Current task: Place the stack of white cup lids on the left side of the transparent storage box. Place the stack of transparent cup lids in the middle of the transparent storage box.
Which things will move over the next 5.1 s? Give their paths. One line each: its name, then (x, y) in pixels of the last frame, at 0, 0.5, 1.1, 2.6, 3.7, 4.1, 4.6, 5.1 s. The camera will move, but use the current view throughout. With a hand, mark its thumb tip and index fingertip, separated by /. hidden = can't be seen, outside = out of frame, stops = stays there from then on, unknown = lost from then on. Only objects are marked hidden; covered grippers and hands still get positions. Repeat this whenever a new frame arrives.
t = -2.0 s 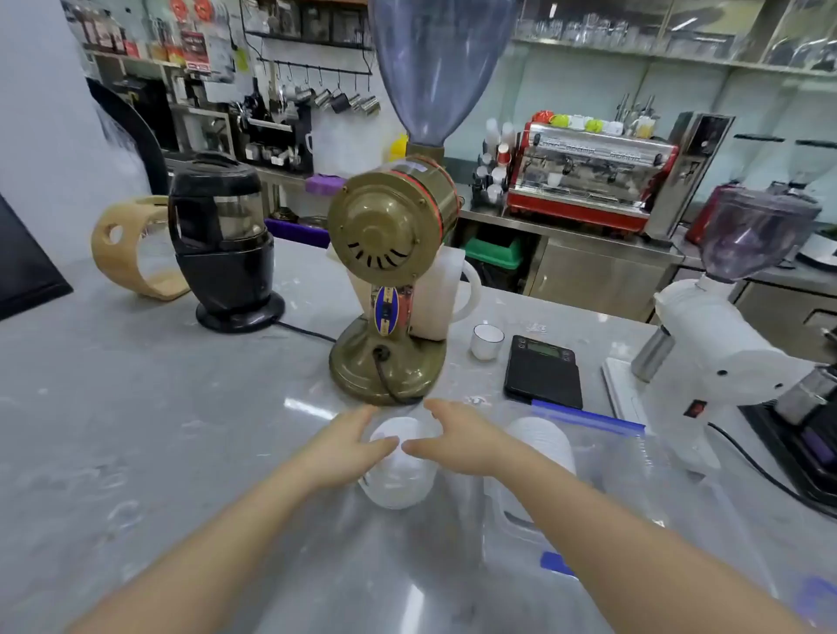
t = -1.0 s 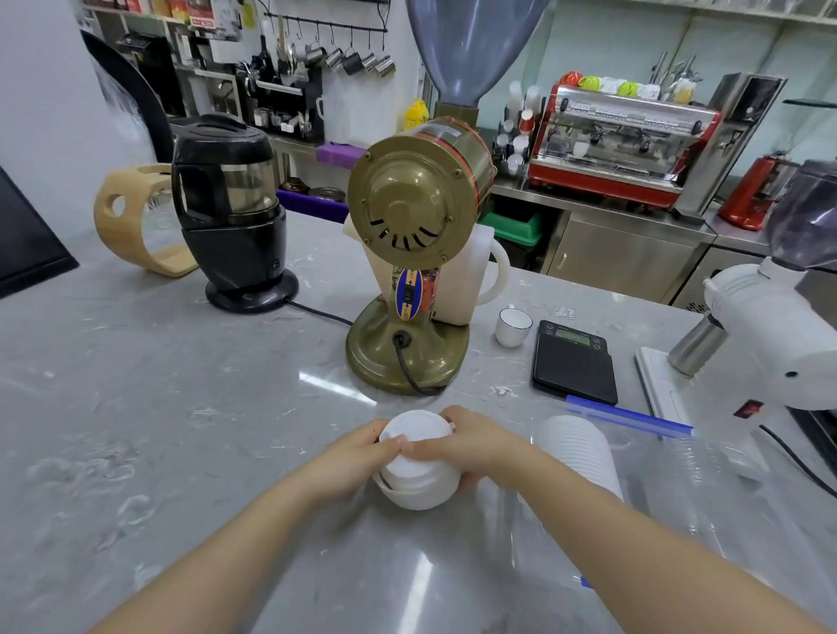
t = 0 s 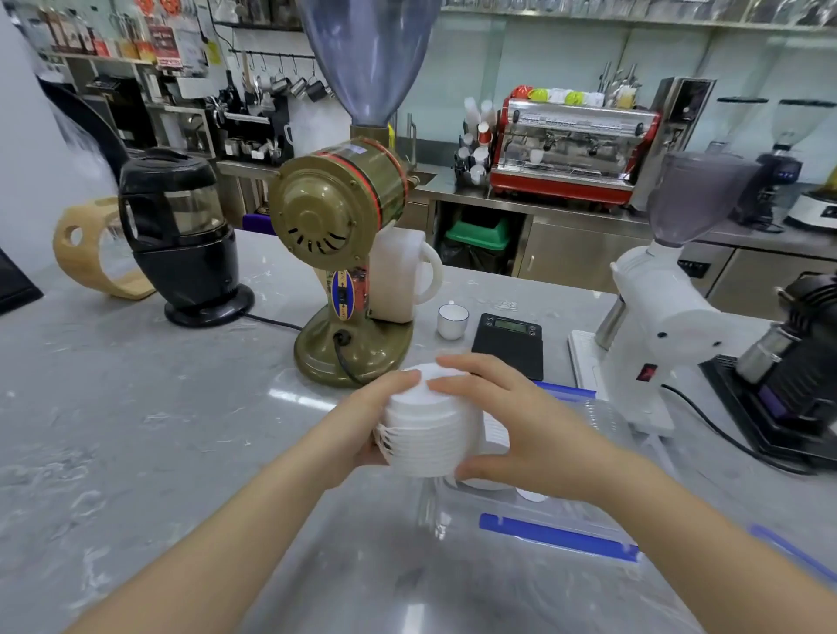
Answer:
stack of white cup lids: (429, 424) (492, 408) (545, 464) (484, 467) (495, 475) stops
left hand: (418, 377)/(429, 386) (429, 348)/(463, 398) (484, 432)/(513, 423) (469, 408)/(489, 387) (546, 428)/(548, 405) (725, 529)/(726, 499) outside outside
right hand: (450, 472)/(422, 378) (508, 458)/(501, 373) (567, 508)/(561, 430) (472, 481)/(515, 426) (589, 484)/(579, 447) (830, 582)/(822, 529) outside outside

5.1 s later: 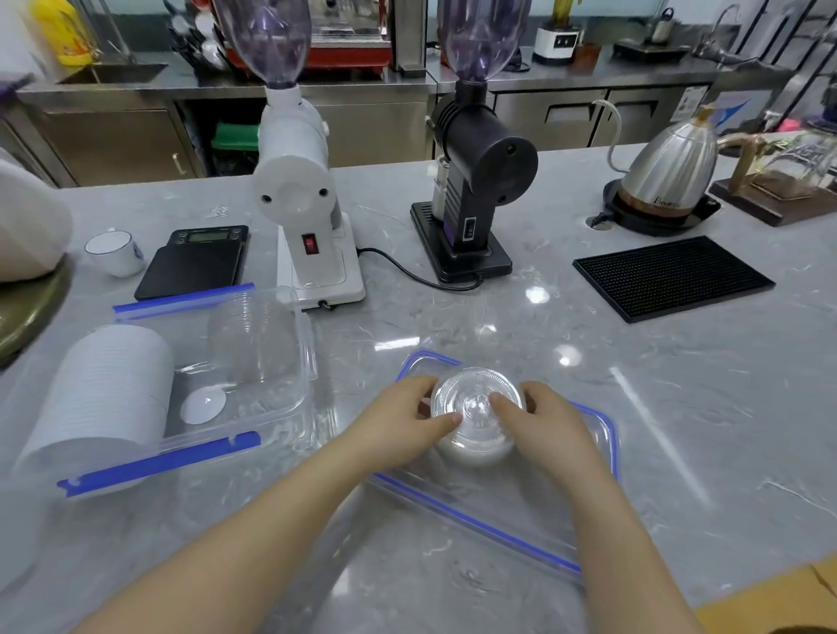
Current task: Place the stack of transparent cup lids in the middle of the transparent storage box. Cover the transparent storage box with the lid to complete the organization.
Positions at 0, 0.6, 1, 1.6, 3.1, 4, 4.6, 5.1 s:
stack of transparent cup lids: (475, 413) (463, 401) (375, 381) (202, 351) (242, 373) (251, 382) stops
clear box lid with blue rim: (497, 468) (497, 468) (497, 468) (497, 468) (497, 468) (497, 468) (490, 449) (496, 454)
left hand: (461, 412)/(460, 401) (444, 399)/(446, 369) (361, 370)/(353, 322) (185, 368)/(157, 293) (198, 310)/(238, 319) (364, 415)/(376, 364) (419, 411)/(403, 362) (417, 407)/(399, 358)
right hand: (493, 392)/(499, 403) (473, 380)/(480, 364) (389, 367)/(404, 338) (195, 376)/(217, 308) (217, 407)/(224, 297) (421, 406)/(450, 354) (499, 420)/(555, 380) (496, 404)/(550, 396)

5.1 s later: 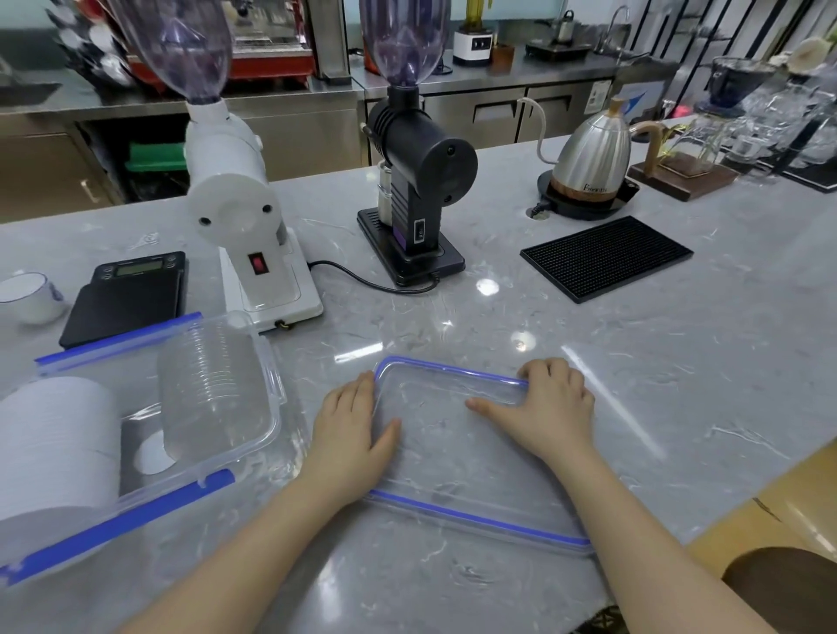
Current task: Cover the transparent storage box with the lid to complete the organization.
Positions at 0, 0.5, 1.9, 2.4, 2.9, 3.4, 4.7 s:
clear box lid with blue rim: (477, 447) (478, 463) (440, 437) (409, 415) (168, 387) (54, 422) (50, 450)
left hand: (394, 414)/(368, 368) (371, 412)/(373, 373) (337, 399)/(312, 346) (301, 369)/(272, 311) (7, 369)/outside outside outside
right hand: (470, 399)/(518, 383) (455, 384)/(493, 374) (421, 353)/(471, 346) (406, 320)/(450, 318) (282, 337)/(326, 249) (177, 375)/(216, 289) (117, 426)/(170, 356)

